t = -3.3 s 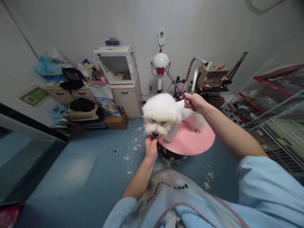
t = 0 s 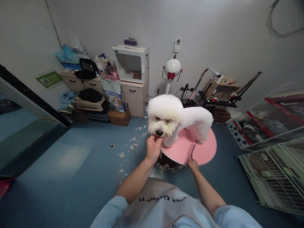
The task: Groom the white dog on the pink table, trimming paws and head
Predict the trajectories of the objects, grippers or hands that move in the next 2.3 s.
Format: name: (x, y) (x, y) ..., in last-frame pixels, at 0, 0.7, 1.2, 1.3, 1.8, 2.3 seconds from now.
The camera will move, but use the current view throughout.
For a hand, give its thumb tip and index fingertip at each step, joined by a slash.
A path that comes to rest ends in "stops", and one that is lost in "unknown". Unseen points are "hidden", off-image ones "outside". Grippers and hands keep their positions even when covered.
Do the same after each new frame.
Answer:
curved silver scissors: hidden (182, 133) (178, 129) (177, 130) (180, 128) (179, 122)
fluffy white dog: (176, 119) (168, 117) (169, 119) (168, 119) (168, 120) (164, 120)
left hand: (163, 136)/(163, 136) (153, 133)/(154, 132) (153, 135)/(154, 134) (153, 136)/(154, 134) (152, 139)/(154, 137) (150, 141)/(151, 141)

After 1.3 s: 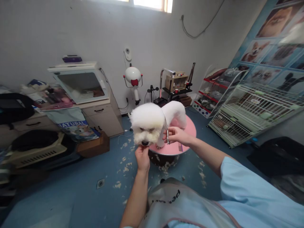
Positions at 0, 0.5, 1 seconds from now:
curved silver scissors: (167, 129) (168, 125) (166, 121)
left hand: (149, 144)/(149, 142) (150, 148)/(150, 145) (148, 151)/(149, 150)
right hand: (166, 141)/(164, 134) (169, 139)/(168, 131) (171, 133)/(168, 127)

